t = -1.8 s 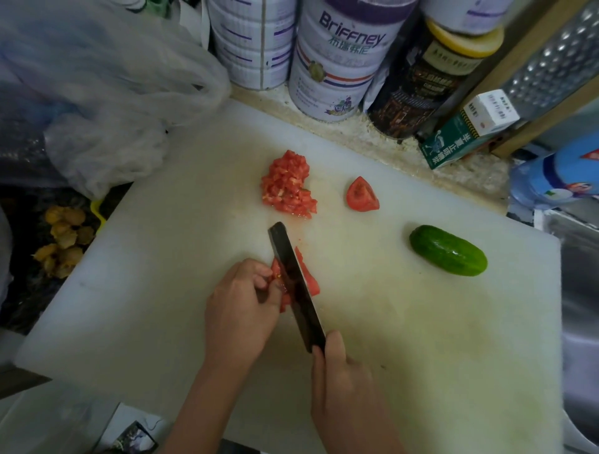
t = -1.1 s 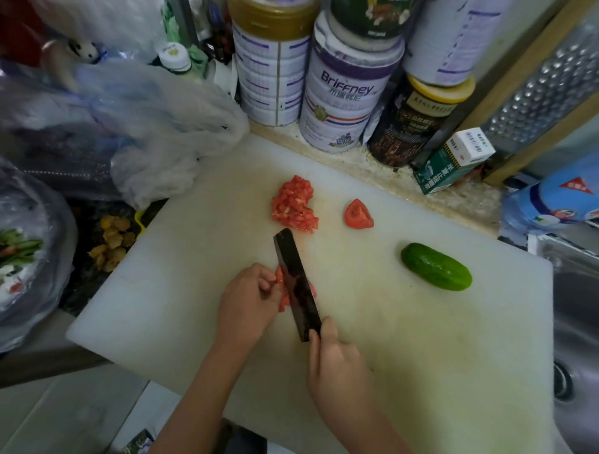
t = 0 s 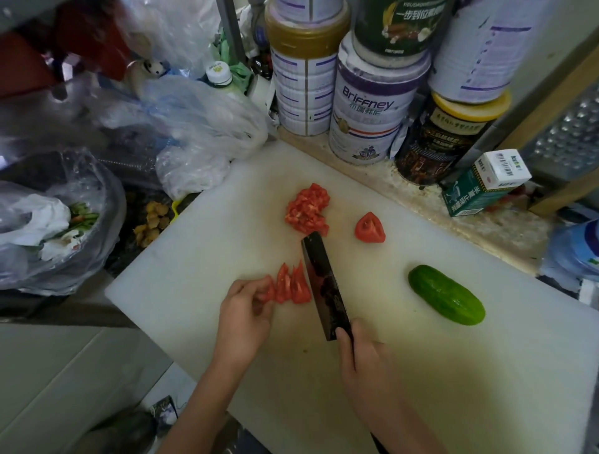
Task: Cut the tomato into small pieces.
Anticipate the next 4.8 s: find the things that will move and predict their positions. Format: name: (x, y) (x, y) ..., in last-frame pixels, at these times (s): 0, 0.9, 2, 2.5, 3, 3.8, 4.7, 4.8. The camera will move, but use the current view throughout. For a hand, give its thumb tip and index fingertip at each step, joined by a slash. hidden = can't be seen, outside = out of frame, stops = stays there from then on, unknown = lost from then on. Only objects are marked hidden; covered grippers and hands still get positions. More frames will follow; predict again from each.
dark-bladed kitchen knife: (328, 298) (336, 289) (324, 297) (317, 290) stops
left hand: (265, 302)/(272, 279) (319, 293)/(276, 270) (295, 297)/(287, 272) (285, 302)/(280, 273) (269, 305)/(273, 292) (288, 294)/(285, 270) (287, 307)/(279, 274) (288, 305)/(277, 269)
right hand: (335, 328)/(338, 334) (343, 326)/(348, 340) (332, 333)/(333, 339) (320, 323)/(327, 331) (317, 332)/(323, 341) (318, 329)/(324, 338) (321, 324)/(331, 334) (322, 325)/(332, 333)

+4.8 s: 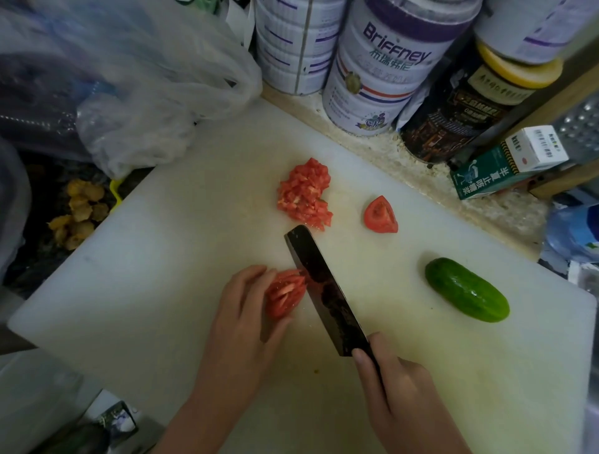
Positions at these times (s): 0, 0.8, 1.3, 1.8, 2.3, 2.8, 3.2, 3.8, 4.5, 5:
dark-bladed kitchen knife: (330, 303) (329, 310) (324, 312) (316, 312) (290, 264) (312, 292) (321, 309) (319, 311) (314, 300) (313, 301)
left hand: (292, 317)/(275, 273) (292, 306)/(282, 280) (292, 301)/(279, 272) (293, 297)/(283, 275) (294, 302)/(284, 278) (291, 295)/(283, 277) (288, 300)/(281, 280) (277, 311)/(275, 289) (276, 304)/(275, 288) (273, 306)/(275, 287)
right hand: (351, 349)/(359, 355) (356, 363)/(356, 366) (352, 358)/(353, 367) (345, 352)/(349, 362) (318, 338)/(325, 318) (332, 338)/(339, 344) (341, 361)/(347, 362) (347, 360)/(352, 362) (329, 351)/(339, 363) (335, 354)/(342, 357)

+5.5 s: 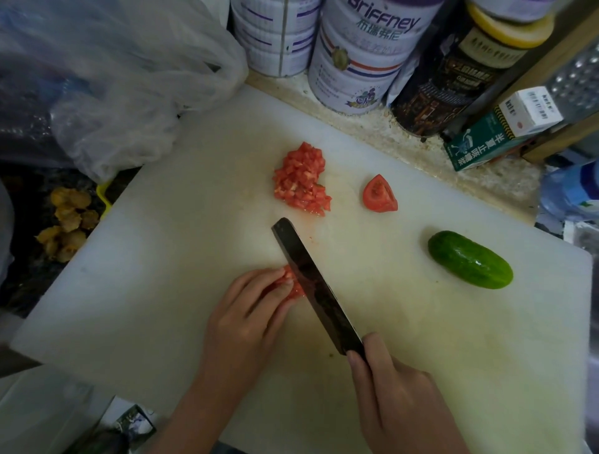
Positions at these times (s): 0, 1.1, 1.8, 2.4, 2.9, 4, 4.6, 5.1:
dark-bladed kitchen knife: (322, 300) (313, 293) (348, 273) (304, 271) (313, 287) (287, 289) (289, 257) (287, 255)
sliced tomato wedge pieces: (291, 285) (292, 283) (298, 279) (290, 288) (277, 294) (295, 281) (283, 294) (282, 293)
left hand: (285, 294)/(283, 279) (286, 291)/(285, 280) (284, 293)/(284, 280) (279, 295)/(285, 281) (283, 308)/(270, 273) (282, 292)/(277, 289) (279, 295)/(276, 287) (283, 300)/(277, 286)
right hand: (354, 343)/(358, 356) (325, 340)/(334, 344) (358, 328)/(372, 338) (326, 316)/(335, 327) (332, 348)/(341, 355) (307, 404)/(324, 352) (305, 302)/(312, 298) (305, 300)/(314, 292)

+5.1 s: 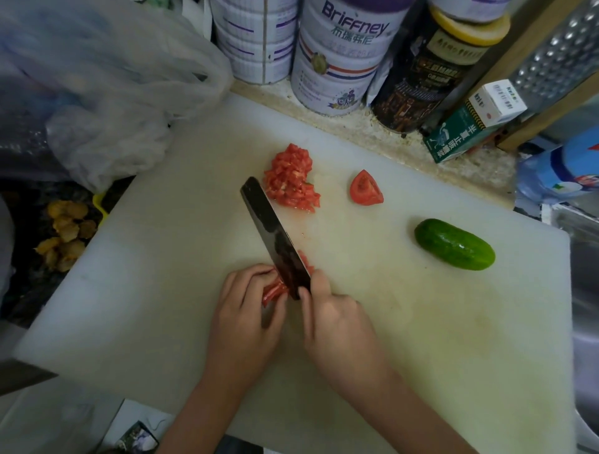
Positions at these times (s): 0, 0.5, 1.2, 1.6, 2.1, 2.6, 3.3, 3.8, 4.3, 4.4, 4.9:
dark-bladed kitchen knife: (281, 250) (297, 266) (295, 289) (288, 283) (281, 278) (276, 254) (297, 264) (314, 275) (292, 289) stops
sliced tomato wedge pieces: (279, 287) (276, 286) (279, 284) (289, 276) (291, 276) (282, 279) (270, 289) (279, 283) (275, 282) (276, 281) (294, 273)
left hand: (280, 294)/(274, 281) (282, 295)/(275, 277) (270, 298)/(268, 284) (269, 292)/(268, 289) (272, 292)/(270, 289) (273, 290)/(271, 287) (272, 290)/(270, 289) (271, 300)/(269, 279) (262, 299)/(262, 287) (264, 297)/(264, 288) (269, 295)/(265, 290)
right hand: (301, 291)/(309, 284) (321, 314)/(329, 319) (325, 322)/(332, 333) unknown

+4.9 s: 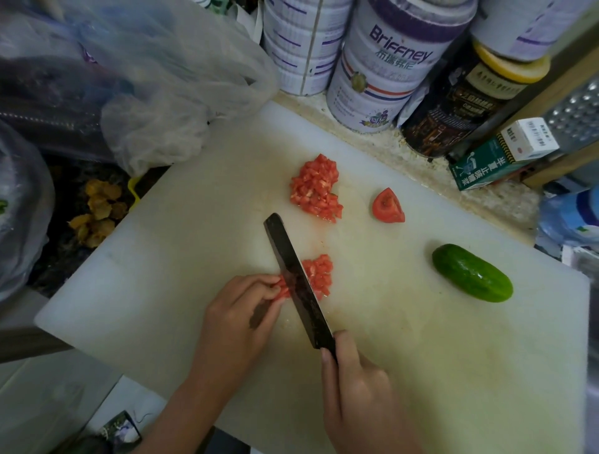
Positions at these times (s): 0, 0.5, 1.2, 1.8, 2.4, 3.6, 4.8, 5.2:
dark-bladed kitchen knife: (304, 294) (287, 262) (313, 244) (298, 281) (295, 287) (286, 252) (287, 286) (282, 288)
sliced tomato wedge pieces: (310, 279) (309, 277) (288, 281) (309, 277) stops
left hand: (284, 297)/(280, 292) (280, 295)/(279, 294) (280, 293)/(278, 289) (274, 294)/(277, 288) (277, 305)/(274, 274) (270, 290)/(272, 277) (259, 288)/(269, 276) (265, 289)/(265, 272)
right hand: (322, 338)/(325, 346) (303, 364)/(314, 317) (323, 288)/(324, 286) (316, 325)/(318, 335) (313, 324)/(318, 345) (297, 296)/(301, 298) (301, 334)/(306, 337) (293, 346)/(301, 347)

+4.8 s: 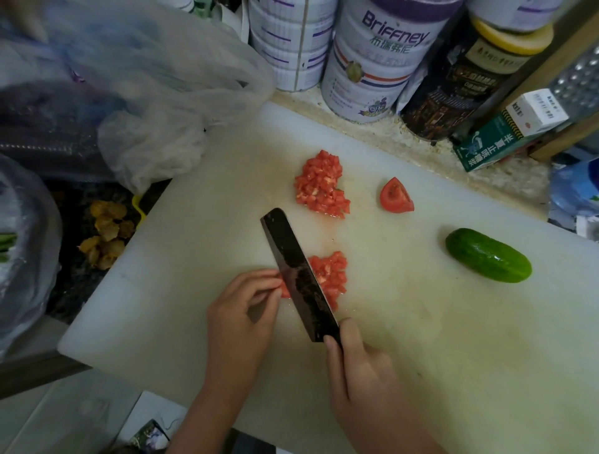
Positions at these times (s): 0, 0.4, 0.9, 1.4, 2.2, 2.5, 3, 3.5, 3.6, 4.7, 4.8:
dark-bladed kitchen knife: (304, 288) (298, 291) (308, 302) (301, 288) (285, 261) (305, 303) (367, 279) (371, 294) (370, 295) (352, 300) (359, 292)
left hand: (275, 292)/(284, 280) (282, 294)/(279, 276) (274, 281)/(277, 281) (260, 285)/(263, 277) (268, 279)/(268, 276) (263, 268)/(264, 270) (270, 285)/(269, 269) (285, 277)/(291, 254) (265, 258)/(264, 237) (332, 246)/(319, 224) (333, 237)/(319, 214)
right hand: (324, 336)/(328, 338) (316, 348)/(323, 347) (320, 348)/(327, 352) (320, 335)/(327, 338) (301, 307)/(310, 303) (322, 354)/(329, 353) (379, 328)/(382, 339) (378, 339)/(378, 351) (380, 340)/(385, 356) (360, 336)/(349, 351) (366, 328)/(359, 347)

